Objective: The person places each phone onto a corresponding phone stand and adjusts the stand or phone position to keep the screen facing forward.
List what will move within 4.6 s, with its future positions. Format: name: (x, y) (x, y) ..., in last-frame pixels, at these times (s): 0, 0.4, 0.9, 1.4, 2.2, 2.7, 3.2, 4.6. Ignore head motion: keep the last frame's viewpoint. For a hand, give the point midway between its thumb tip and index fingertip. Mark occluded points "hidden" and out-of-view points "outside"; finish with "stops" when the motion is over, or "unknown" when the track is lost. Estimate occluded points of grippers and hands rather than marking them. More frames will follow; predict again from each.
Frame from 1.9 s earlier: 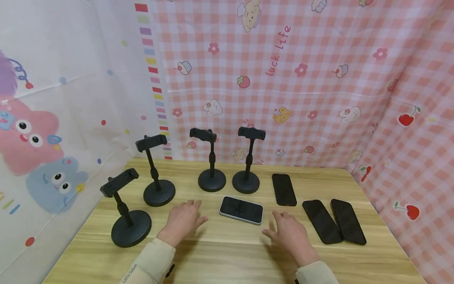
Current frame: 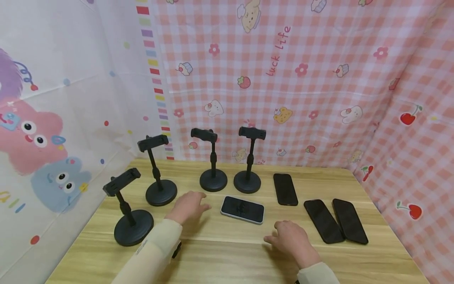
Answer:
black phone stand: (213, 160) (213, 160) (213, 160) (213, 160) (213, 160) (213, 160) (214, 162) (223, 178)
left hand: (208, 198) (209, 188) (210, 178) (210, 168) (213, 151) (215, 149) (215, 150) (224, 163)

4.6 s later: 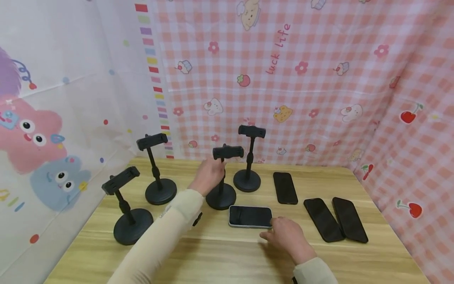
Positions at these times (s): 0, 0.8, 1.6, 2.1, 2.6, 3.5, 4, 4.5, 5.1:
left hand: (223, 162) (219, 156) (231, 154) (232, 155) (231, 151) (234, 149) (232, 151) (226, 154) (220, 151)

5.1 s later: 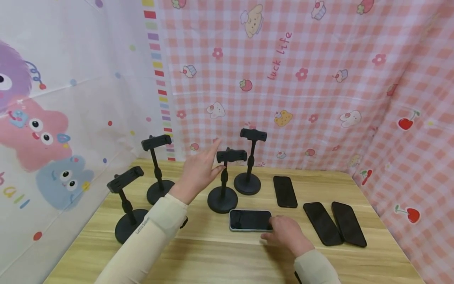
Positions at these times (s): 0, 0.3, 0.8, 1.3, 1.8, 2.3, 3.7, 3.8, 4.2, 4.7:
left hand: (223, 153) (218, 159) (211, 170) (204, 185) (202, 190) (203, 191) stops
right hand: (264, 227) (263, 224) (260, 221) (256, 218) (255, 219) (254, 218) (256, 222) (256, 223) (256, 226) (254, 231)

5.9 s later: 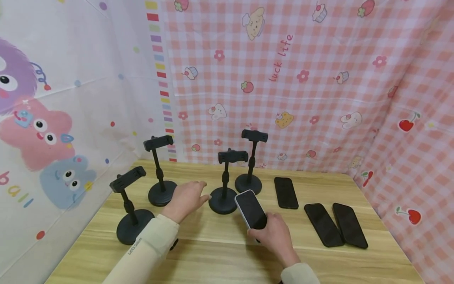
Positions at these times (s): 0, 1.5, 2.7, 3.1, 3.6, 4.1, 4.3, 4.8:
phone with pale blue edges: (253, 212) (264, 177) (248, 163) (241, 160) (240, 157) stops
left hand: (208, 189) (219, 160) (226, 158) stops
right hand: (255, 219) (261, 186) (245, 173) (238, 170) (236, 167) (237, 164) stops

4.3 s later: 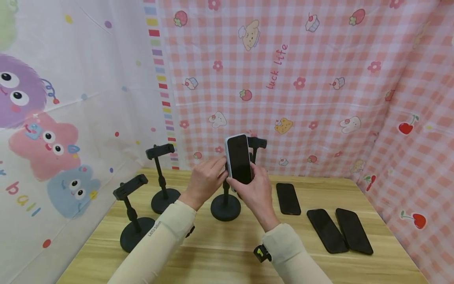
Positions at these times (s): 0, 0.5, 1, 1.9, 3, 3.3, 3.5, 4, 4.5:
phone with pale blue edges: (239, 161) (239, 160) (239, 161) (239, 160) (225, 160) (222, 159) (222, 158) (221, 156) (220, 155)
left hand: (227, 163) (227, 166) (226, 167) (229, 166) (215, 163) (214, 162) (215, 161) (213, 159) (213, 156)
right hand: (236, 169) (237, 168) (237, 169) (238, 165) (231, 156) (229, 155) (229, 155) (228, 153) (227, 152)

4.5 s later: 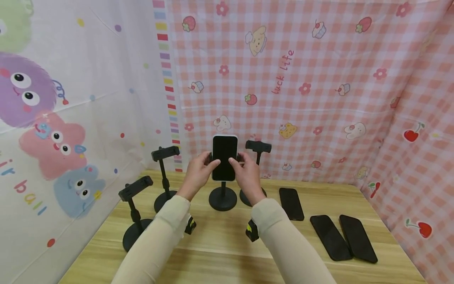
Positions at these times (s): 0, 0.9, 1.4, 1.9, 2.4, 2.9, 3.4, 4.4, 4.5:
left hand: (218, 158) (213, 156) (213, 157) (214, 157) (211, 163) (211, 170) (211, 175) (225, 203) (223, 206)
right hand: (232, 155) (235, 159) (244, 167) (253, 173) (262, 178) (269, 183) (273, 184) (275, 178) (275, 171)

